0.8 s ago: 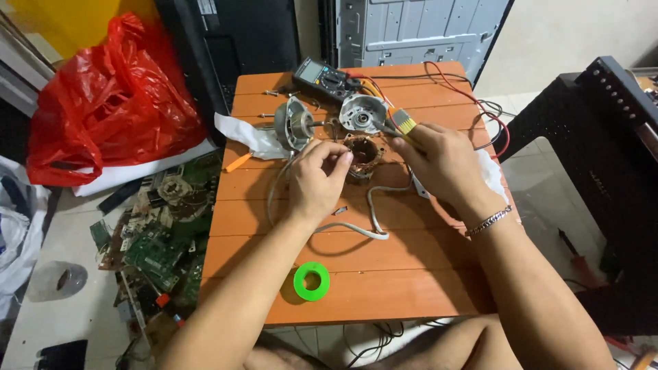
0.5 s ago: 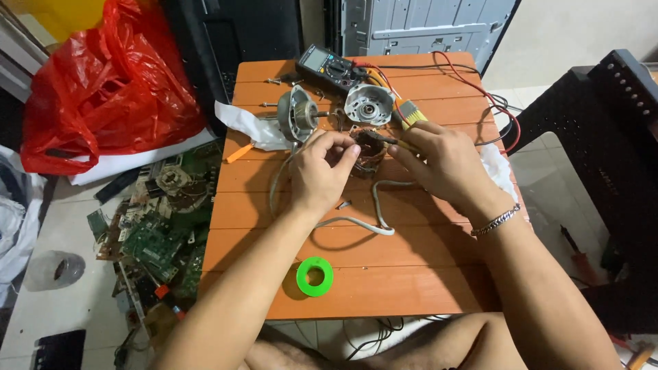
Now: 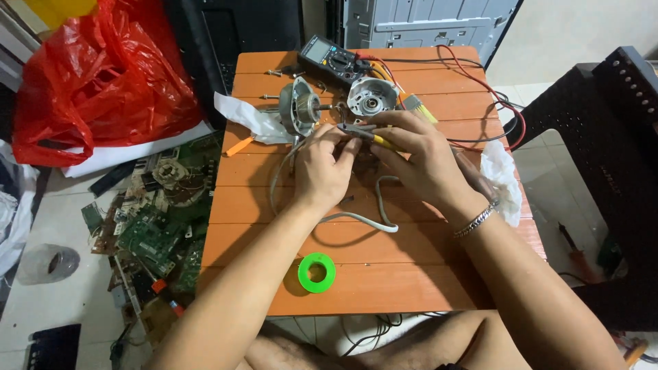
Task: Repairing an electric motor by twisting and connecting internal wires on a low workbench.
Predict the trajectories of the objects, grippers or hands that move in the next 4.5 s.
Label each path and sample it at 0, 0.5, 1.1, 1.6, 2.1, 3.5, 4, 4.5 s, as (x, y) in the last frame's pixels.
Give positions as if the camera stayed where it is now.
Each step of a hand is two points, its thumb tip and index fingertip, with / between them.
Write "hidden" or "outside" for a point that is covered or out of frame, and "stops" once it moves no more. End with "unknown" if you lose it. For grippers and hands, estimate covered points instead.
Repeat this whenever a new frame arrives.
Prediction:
yellow-handled pliers: (376, 138) (394, 136) (391, 145) (408, 124) (413, 120) (389, 144) stops
right hand: (367, 148)/(368, 136) (392, 148)/(399, 142) (395, 154)/(405, 155) (405, 131)/(421, 142) (406, 128)/(416, 130) (389, 157)/(410, 157) stops

